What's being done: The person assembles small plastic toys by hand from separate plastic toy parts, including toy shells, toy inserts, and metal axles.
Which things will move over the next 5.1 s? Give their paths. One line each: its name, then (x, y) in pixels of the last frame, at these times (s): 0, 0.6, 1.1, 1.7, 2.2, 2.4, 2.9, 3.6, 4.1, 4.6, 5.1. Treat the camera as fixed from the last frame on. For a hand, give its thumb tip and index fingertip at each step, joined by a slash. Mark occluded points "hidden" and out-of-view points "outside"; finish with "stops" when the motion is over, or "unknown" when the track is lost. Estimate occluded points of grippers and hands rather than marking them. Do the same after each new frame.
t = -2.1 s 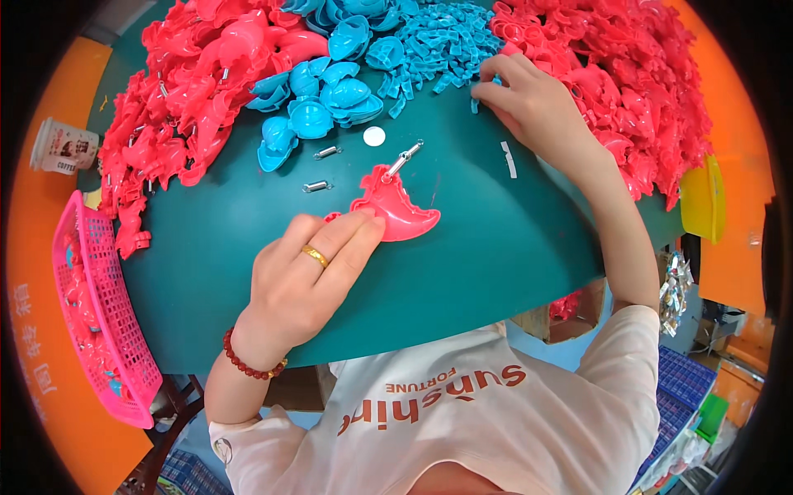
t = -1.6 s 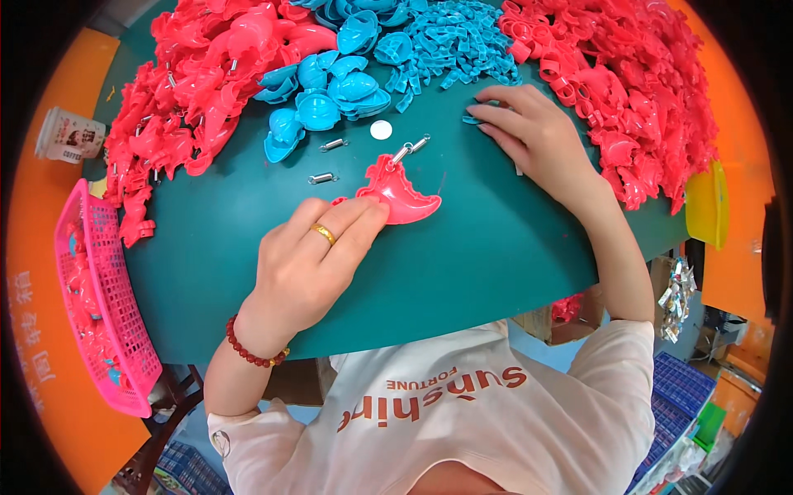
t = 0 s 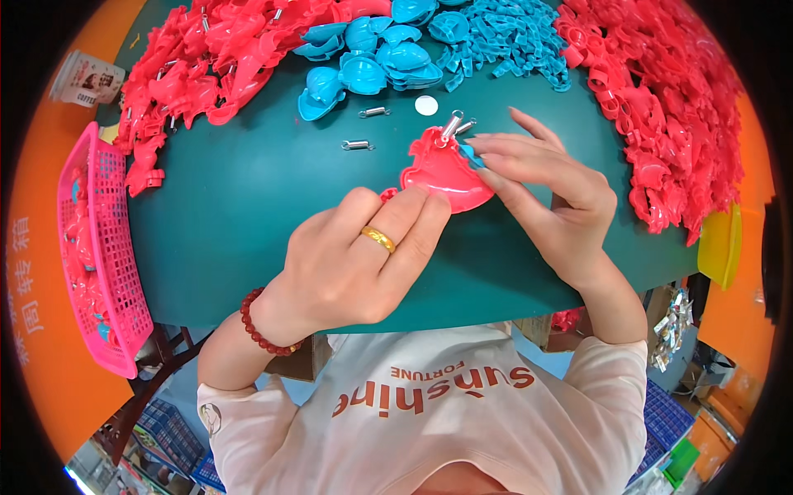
red toy shell half with spring: (442, 176) (450, 181) (377, 148) (402, 162) (405, 161) (408, 170) (406, 164) (402, 155) (403, 170) (428, 218) (410, 167)
small blue ridged insert: (471, 156) (482, 171) (409, 156) (428, 178) (430, 196) (436, 201) (435, 190) (431, 183) (433, 173) (456, 184) (428, 129)
blue toy belly insert: hidden hidden hidden (428, 2) (454, 94) (416, 124) (406, 130) (407, 124) (391, 137) (390, 205) (372, 166)
left hand: (402, 218)/(430, 196) (407, 223)/(435, 209) (318, 118)/(353, 88) (393, 173)/(370, 96) (421, 194)/(387, 94) (418, 192)/(394, 116) (422, 194)/(384, 130) (413, 179)/(379, 132) (391, 164)/(377, 133) (384, 200)/(428, 183) (349, 157)/(395, 136)
right hand: (497, 177)/(492, 164) (481, 196)/(464, 177) (470, 86)/(457, 91) (448, 12)/outside (491, 88)/(469, 50) (464, 116)/(444, 89) (460, 130)/(432, 109) (462, 129)/(434, 111) (444, 154)/(411, 127) (560, 140)/(559, 91) (642, 221)/(650, 204)

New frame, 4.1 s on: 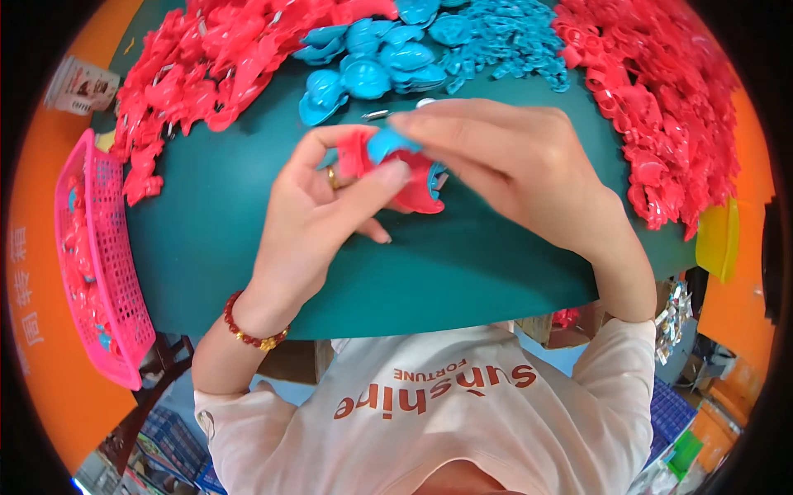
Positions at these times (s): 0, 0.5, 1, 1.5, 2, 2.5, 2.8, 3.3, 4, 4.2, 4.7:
red toy shell half with spring: (404, 177) (431, 223) (411, 173) (438, 166) (419, 166) (451, 210) (484, 243) (503, 239) (504, 193) (357, 87) (418, 140)
small blue ridged insert: (435, 179) (450, 189) (421, 136) (445, 131) (424, 124) (462, 168) (496, 214) (513, 210) (499, 149) (342, 35) (419, 84)
blue toy belly insert: (392, 144) (393, 212) (373, 174) (400, 168) (379, 169) (412, 206) (451, 239) (473, 243) (468, 206) (307, 97) (360, 151)
plain red toy shell half: hidden hidden (642, 173) (615, 151) (555, 161) (550, 175) (489, 191) (504, 156) (426, 144) (435, 153) (495, 129)
left hand: (392, 171)/(376, 140) (388, 208)/(428, 188) (351, 166)/(394, 142) (381, 161)/(421, 135) (353, 165)/(401, 137) (396, 202)/(440, 173) (439, 232)/(468, 204) (464, 249)/(486, 196) (439, 209)/(475, 154) (262, 105)/(339, 59) (306, 135)/(385, 85)
right hand: (444, 159)/(411, 134) (558, 141)/(556, 92) (639, 215)/(646, 199) (629, 155)/(619, 129) (555, 182)/(563, 139) (542, 197)/(557, 153) (491, 234)/(491, 182) (516, 191)/(516, 143) (475, 195)/(501, 125) (491, 169)/(492, 130) (512, 163)/(495, 128)

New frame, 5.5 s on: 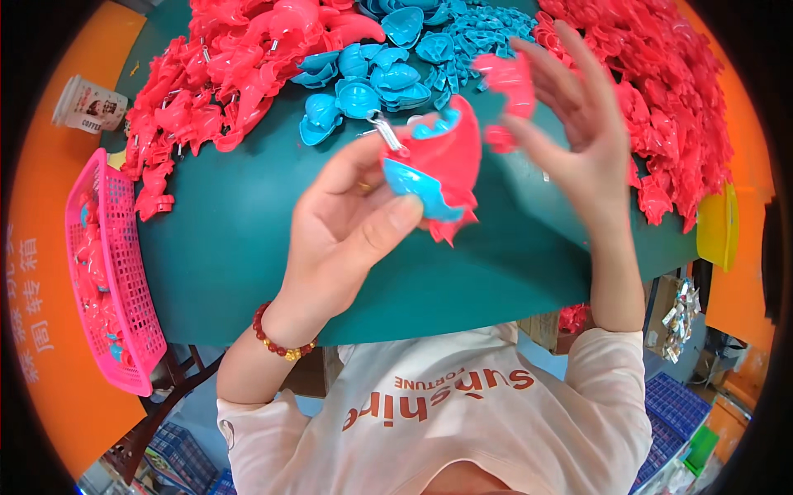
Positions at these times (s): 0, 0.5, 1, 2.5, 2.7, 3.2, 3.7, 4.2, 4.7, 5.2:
red toy shell half with spring: (444, 161) (419, 164) (421, 161) (435, 174) (453, 151) (467, 156) (589, 44) (650, 46) (665, 72) (559, 81)
blue toy belly insert: (420, 189) (427, 198) (449, 183) (460, 171) (475, 153) (486, 170) (596, 55) (648, 54) (671, 73) (580, 104)
plain red toy shell half: (508, 93) (471, 169) (479, 160) (489, 174) (486, 186) (492, 200) (587, 74) (642, 73) (663, 79) (565, 132)
left hand: (409, 205)/(410, 129) (432, 230)/(402, 130) (458, 252)/(411, 119) (450, 236)/(424, 126) (445, 226)/(422, 133) (440, 231)/(446, 159) (399, 57)/(398, 41) (464, 105)/(465, 99) (563, 90)/(572, 88) (471, 164)/(456, 112)
right hand: (502, 140)/(546, 30) (478, 228)/(520, 44) (492, 223)/(480, 65) (476, 237)/(464, 116) (474, 225)/(469, 120) (479, 229)/(469, 142) (575, 84)/(579, 54) (637, 77)/(633, 58) (645, 59)/(650, 44) (568, 162)/(546, 64)

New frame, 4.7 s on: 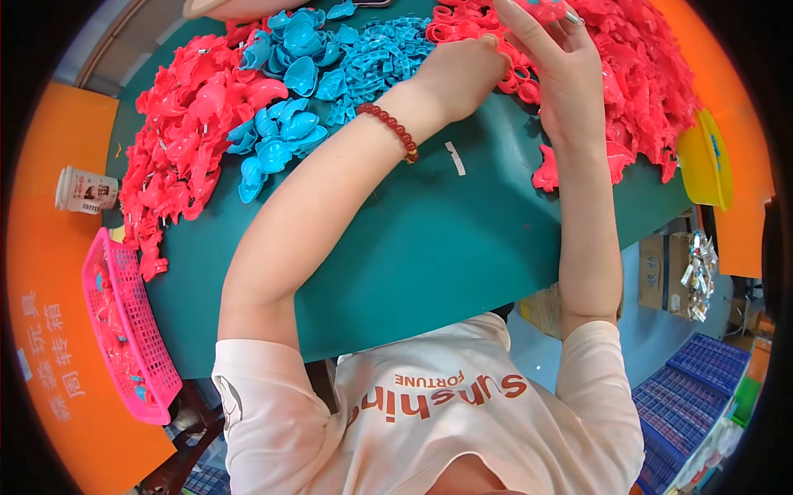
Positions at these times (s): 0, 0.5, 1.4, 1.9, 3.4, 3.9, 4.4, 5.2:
red toy shell half with spring: (545, 6) (393, 81) (316, 242) (303, 229) (331, 208) (93, 310) (144, 282) (337, 207)
blue toy belly insert: (543, 2) (422, 92) (353, 254) (342, 239) (327, 235) (89, 317) (93, 326) (93, 326)
plain red toy shell half: (540, 15) (415, 127) (341, 290) (329, 276) (345, 245) (104, 325) hidden hidden
red plastic ring: hidden (332, 166) (297, 288) (291, 273) hidden hidden hidden hidden
red toy shell half with spring: hidden (199, 188) (199, 188) (199, 188) (199, 188) (199, 188) (200, 187) (332, 209)
left hand: (477, 76)/(488, 70) (352, 187)/(321, 149) (212, 206)/(254, 140) (203, 215)/(228, 147) (365, 289)/(324, 176) (102, 304)/(76, 306) (209, 217)/(193, 198) (330, 241)/(324, 227)
right hand: (510, 4)/outside (407, 157)/(397, 67) (354, 326)/(312, 222) (342, 295)/(307, 206) (377, 259)/(337, 194) (380, 179)/(355, 152) (375, 182)/(357, 172) (371, 128)/(360, 120)

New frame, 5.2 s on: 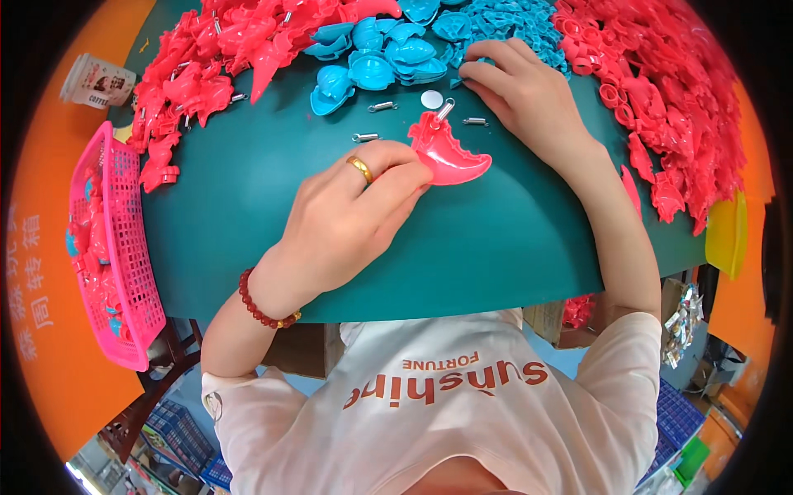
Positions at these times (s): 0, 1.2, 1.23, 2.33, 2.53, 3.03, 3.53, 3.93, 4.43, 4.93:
red toy shell half with spring: (444, 153) (419, 151) (418, 150) (385, 142) (367, 125) (387, 142) (395, 136) (408, 149) (405, 142) (400, 142)
red toy shell half with spring: (444, 153) (414, 149) (413, 149) (395, 128) (383, 106) (384, 133) (384, 131) (397, 146) (396, 139) (390, 140)
small blue ridged insert: (456, 82) (427, 121) (424, 121) (425, 121) (394, 121) (413, 149) (422, 144) (434, 159) stops
blue toy belly insert: hidden hidden hidden (421, 1) (421, 1) (421, 1) (434, 1) (402, 101) (391, 100) (379, 102)
left hand: (418, 188)/(425, 171) (397, 198)/(423, 169) (397, 200)/(423, 170) (396, 171)/(363, 92) (341, 124)/(346, 84) (336, 117)/(374, 92) (348, 113)/(375, 88) (381, 132)/(390, 89) (395, 149)/(407, 123) (387, 147)/(401, 124)
right hand: (478, 84)/(472, 72) (451, 136)/(441, 116) (451, 136)/(442, 116) (436, 135)/(422, 136) (478, 93)/(474, 102) outside outside (433, 87)/(416, 63) (436, 98)/(417, 80) (429, 99)/(415, 94)

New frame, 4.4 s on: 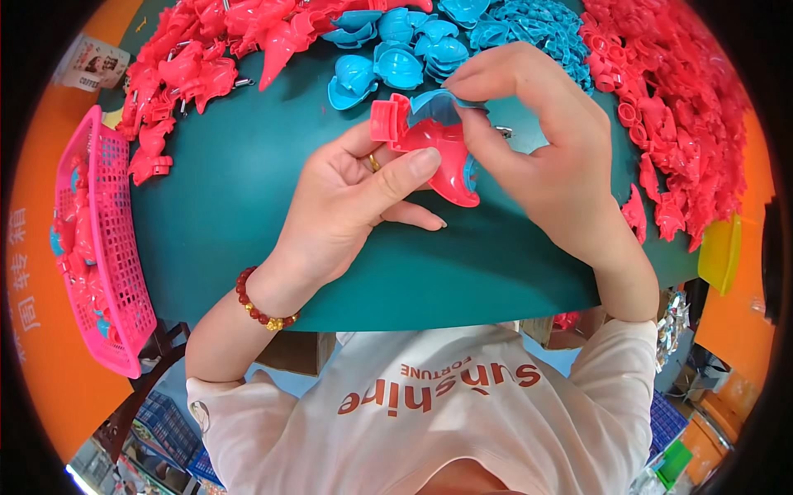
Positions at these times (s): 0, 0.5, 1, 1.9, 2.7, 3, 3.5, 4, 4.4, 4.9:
red toy shell half with spring: (439, 151) (435, 151) (433, 158) (455, 208) (472, 279) (452, 326) (455, 185) (454, 197) (460, 208) (479, 204)
red toy shell half with spring: (439, 151) (435, 151) (433, 158) (455, 208) (472, 279) (452, 326) (455, 185) (454, 197) (460, 208) (479, 204)
small blue ridged insert: (471, 173) (468, 173) (466, 172) (478, 177) (494, 250) (480, 304) (489, 152) (493, 163) (499, 169) hidden
blue toy belly insert: (436, 106) (425, 108) (430, 120) (416, 193) (412, 265) (386, 300) (464, 215) (465, 229) (481, 232) (508, 202)
plain red toy shell half: (634, 214) (634, 214) (638, 212) (642, 210) (512, 240) (500, 269) (511, 190) (509, 200) (516, 216) (534, 220)
left hand: (430, 160)/(438, 128) (424, 157)/(434, 130) (429, 168)/(431, 137) (417, 203)/(448, 168) (396, 300)/(465, 214) (359, 337)/(460, 238) (464, 242)/(455, 159) (466, 255)/(465, 178) (460, 269)/(467, 173) (453, 258)/(483, 168)
right hand: (477, 108)/(466, 88) (472, 109)/(464, 104) (470, 128)/(460, 111) (629, 221)/(643, 177) (497, 281)/(493, 199) (515, 304)/(484, 212) (482, 264)/(560, 102) (482, 265)/(554, 110) (485, 273)/(500, 148) (498, 269)/(504, 173)

